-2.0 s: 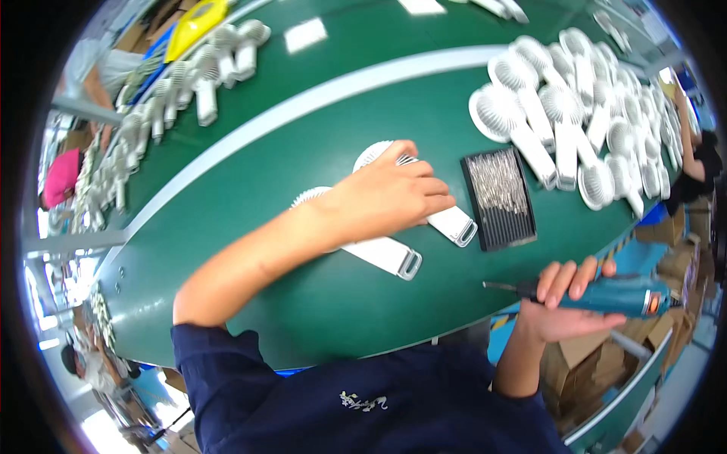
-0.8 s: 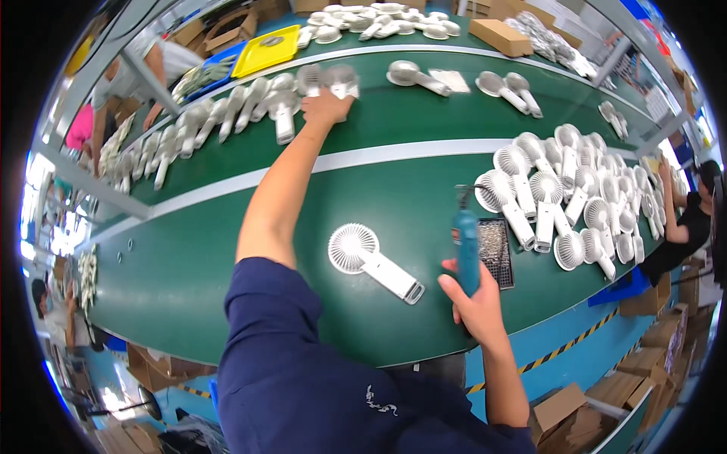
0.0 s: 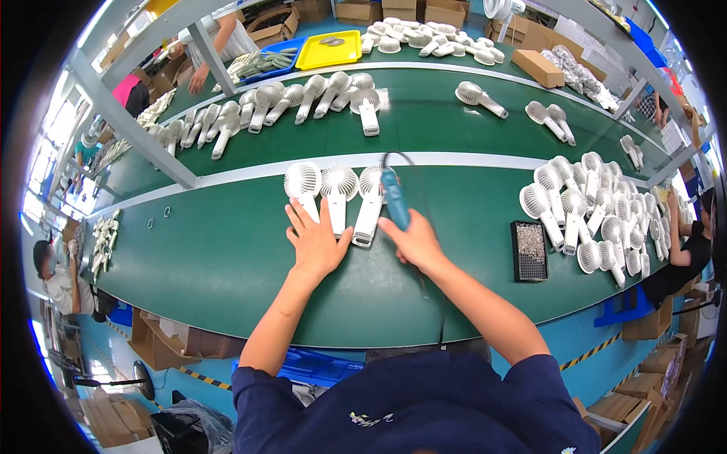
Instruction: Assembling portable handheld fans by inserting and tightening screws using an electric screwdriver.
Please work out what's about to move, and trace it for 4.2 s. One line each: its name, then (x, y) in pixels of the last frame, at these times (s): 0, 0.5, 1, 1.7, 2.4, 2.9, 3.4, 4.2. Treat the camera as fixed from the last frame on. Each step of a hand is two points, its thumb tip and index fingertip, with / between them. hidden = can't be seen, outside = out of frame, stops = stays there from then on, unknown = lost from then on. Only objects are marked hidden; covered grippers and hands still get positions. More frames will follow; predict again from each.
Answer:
teal electric screwdriver: (395, 200) (508, 232) (563, 245) (532, 249) (523, 241) (510, 241) (511, 244) (505, 238)
pair of white handheld fans: (360, 102) (363, 103) (379, 93) (263, 208) (274, 207) stops
pair of white handheld fans: hidden hidden hidden (327, 94) (329, 94) (218, 215) stops
pair of white handheld fans: hidden hidden hidden hidden hidden (299, 104) (307, 102) (188, 248)
left hand: (345, 232)/(315, 201) (375, 128)/(349, 116) (391, 108)/(373, 97) (284, 218)/(261, 211) (342, 111)/(321, 98) (240, 232)/(216, 224) (314, 121)/(299, 109) (208, 253)/(187, 256)
right hand: (379, 222)/(394, 226) (506, 237)/(491, 240) (581, 238)/(562, 220) (548, 239)/(528, 226) (532, 238)/(516, 225) (518, 236)/(500, 225) (515, 243)/(498, 234) (508, 233)/(491, 225)

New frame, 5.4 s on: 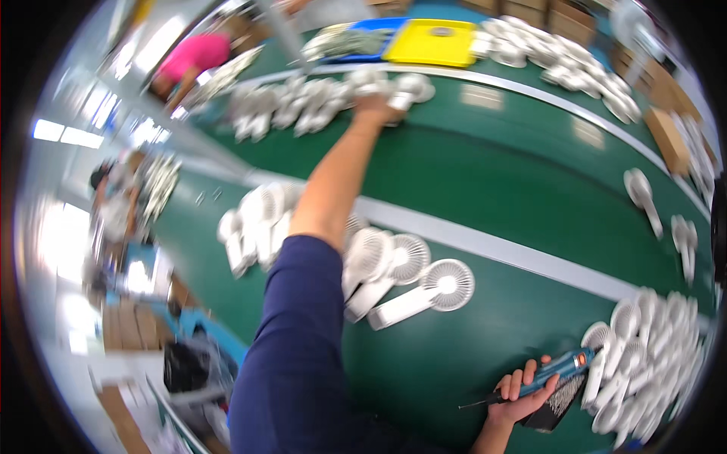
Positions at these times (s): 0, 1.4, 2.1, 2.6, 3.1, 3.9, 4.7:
teal electric screwdriver: (545, 376) (545, 366) (547, 372) (552, 364) (549, 360) (549, 363) (550, 373)
pair of white handheld fans: (391, 93) (219, 189) hidden hidden hidden hidden hidden
pair of white handheld fans: hidden (347, 105) (353, 104) (364, 122) (224, 279) (240, 274) (227, 280)
bunch of white handheld fans: hidden hidden hidden hidden hidden (311, 107) (337, 98)
left hand: (403, 120)/(382, 106) (211, 208)/(215, 195) (359, 136)/(332, 106) (359, 150)/(336, 120) (230, 301)/(211, 287) (243, 285)/(221, 269) (349, 116)/(322, 109)
right hand: (557, 374)/(546, 356) (560, 361)/(548, 345) (560, 370)/(550, 352) (565, 357)/(554, 340) (566, 352)/(552, 338) (565, 358)/(554, 342) (559, 373)/(551, 354)

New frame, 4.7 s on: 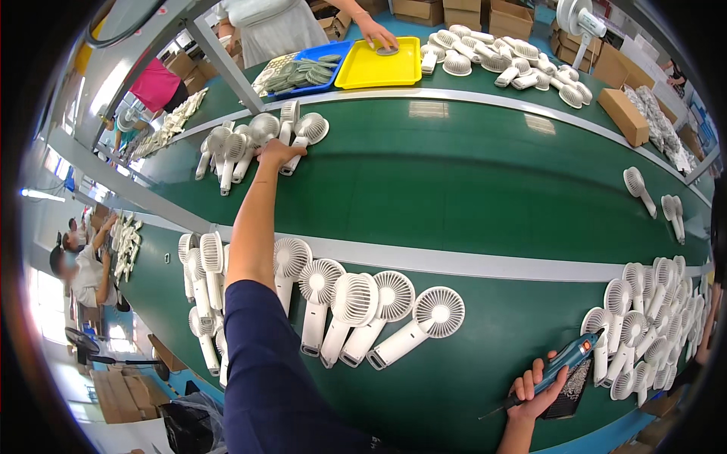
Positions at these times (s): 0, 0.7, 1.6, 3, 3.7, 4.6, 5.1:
bunch of white handheld fans: (289, 136) (257, 266) (267, 370) stops
bunch of white handheld fans: (231, 153) (231, 153) (231, 153) (276, 296) (278, 311) stops
bunch of white handheld fans: hidden hidden hidden (228, 175) (228, 175) (282, 155) (345, 327)
left hand: (303, 153)/(275, 149) (272, 315)/(242, 278) (237, 272)/(215, 250) (279, 333)/(256, 300) (275, 312)/(237, 283) (282, 185)/(269, 169) (357, 368)/(338, 343)
right hand: (566, 365)/(553, 351) (570, 353)/(553, 344) (566, 350)/(551, 341) (565, 350)/(550, 341) (565, 353)/(551, 344) (573, 367)/(558, 349) (569, 356)/(555, 345)

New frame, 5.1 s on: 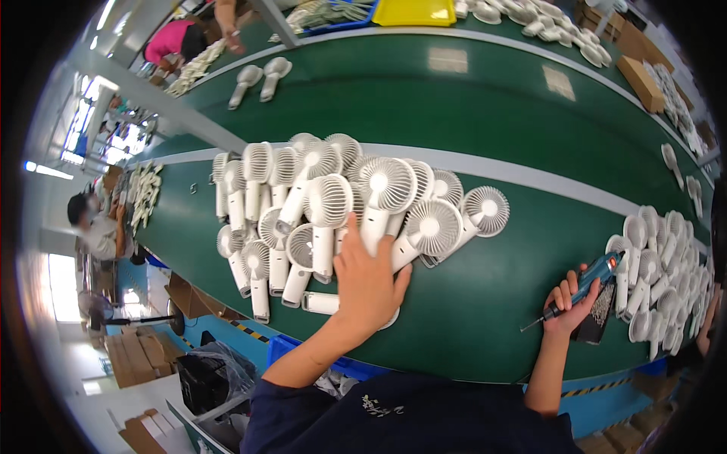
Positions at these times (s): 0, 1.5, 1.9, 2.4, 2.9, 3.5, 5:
teal electric screwdriver: (580, 286) (589, 300) (591, 299) (583, 293) (610, 305) (633, 398) (602, 412)
white handheld fan: hidden (251, 84) (273, 132) (235, 178) (364, 216) (538, 269) (538, 269)
white handheld fan: hidden (238, 85) (257, 122) (216, 164) (322, 186) (505, 282) (504, 296)
left hand: (405, 268)/(388, 240) (255, 94)/(248, 100) (269, 156)/(259, 139) (241, 214)/(230, 197) (381, 281)/(354, 258) (527, 337)/(510, 298) unknown
right hand: (596, 279)/(584, 264) (600, 299)/(587, 282) (601, 296)/(588, 278) (597, 287)/(585, 271) (624, 305)/(614, 282) (633, 410)/(646, 376) (597, 417)/(603, 395)

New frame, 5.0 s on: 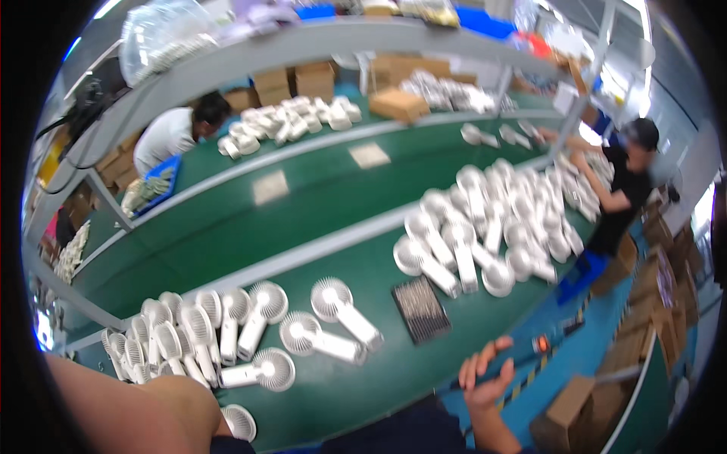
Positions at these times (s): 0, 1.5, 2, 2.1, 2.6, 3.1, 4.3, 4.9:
teal electric screwdriver: (517, 356) (536, 296) (504, 288) (497, 292) (490, 305) (469, 308) (460, 336) (479, 286)
white handheld fan: (321, 339) (321, 339) (321, 339) (321, 339) (363, 362) (366, 362) (365, 363) (364, 356)
right hand: (515, 364)/(499, 345) (566, 304)/(538, 266) (535, 286)/(504, 254) (527, 283)/(499, 259) (521, 292)/(495, 270) (491, 306)/(462, 295) (449, 346)/(452, 335) (516, 305)/(461, 262)

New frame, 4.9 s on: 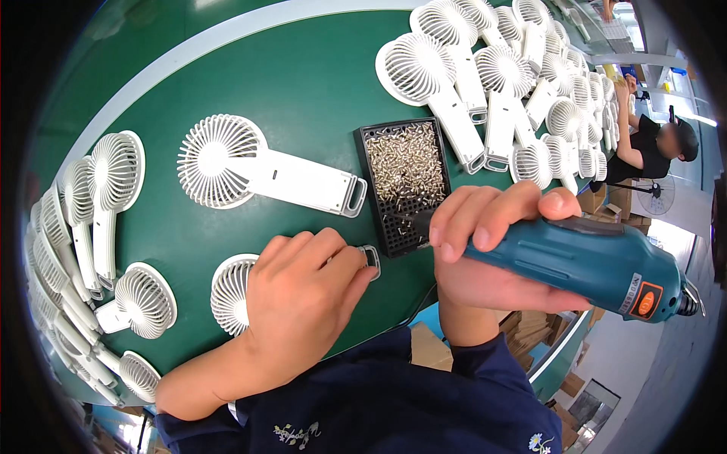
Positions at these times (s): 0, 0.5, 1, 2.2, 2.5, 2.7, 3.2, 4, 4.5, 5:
teal electric screwdriver: (562, 259) (563, 307) (546, 364) (512, 408) (472, 428) (473, 427) (586, 293) (574, 241) (568, 276) (564, 291)
white handheld fan: (267, 173) (267, 173) (267, 173) (267, 173) (267, 173) (267, 173) (267, 173) (283, 235) (289, 240) (289, 237)
white handheld fan: (284, 284) (283, 287) (285, 289) (285, 294) (286, 297) (287, 297) (222, 284) stops
left hand: (363, 274)/(354, 270) (369, 276)/(366, 253) (365, 297)/(368, 283) (360, 315)/(361, 309) (360, 312)/(356, 308) (360, 313)/(354, 306) (311, 268)/(336, 230) (360, 268)/(367, 223) (367, 270)/(373, 261) (367, 273)/(374, 262)
right hand: (591, 321)/(564, 195) (610, 345)/(608, 259) (542, 377)/(523, 337) (530, 424)/(488, 383) (433, 427)/(438, 407) (417, 422)/(432, 409) (599, 337)/(612, 241) (605, 287)/(588, 185) (610, 310)/(598, 227) (598, 336)/(583, 244)

